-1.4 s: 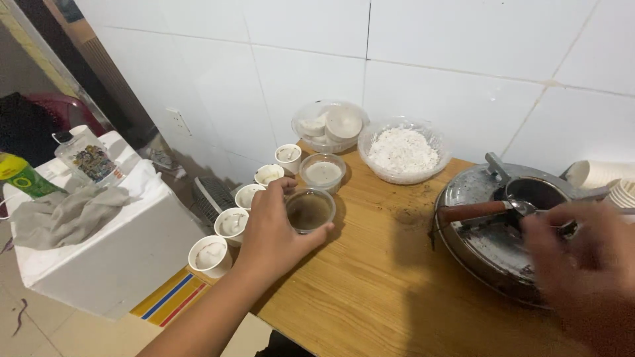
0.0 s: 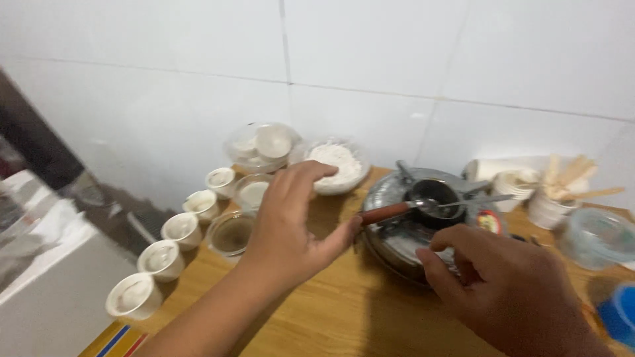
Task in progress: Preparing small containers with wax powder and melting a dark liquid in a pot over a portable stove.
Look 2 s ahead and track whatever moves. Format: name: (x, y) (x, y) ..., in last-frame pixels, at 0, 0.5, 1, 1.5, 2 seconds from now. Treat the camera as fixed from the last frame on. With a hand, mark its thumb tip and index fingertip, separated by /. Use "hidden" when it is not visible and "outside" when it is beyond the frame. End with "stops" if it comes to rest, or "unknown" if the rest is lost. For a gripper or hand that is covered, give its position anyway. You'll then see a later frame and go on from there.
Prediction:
left hand: (355, 220)/(333, 174) (430, 240)/(418, 202) (408, 241)/(406, 204) (393, 228)/(404, 204) (397, 232)/(397, 196)
right hand: (430, 255)/(436, 249) (518, 238)/(522, 252) (518, 238)/(522, 244) (502, 237)/(512, 219) (573, 219)/(577, 207)

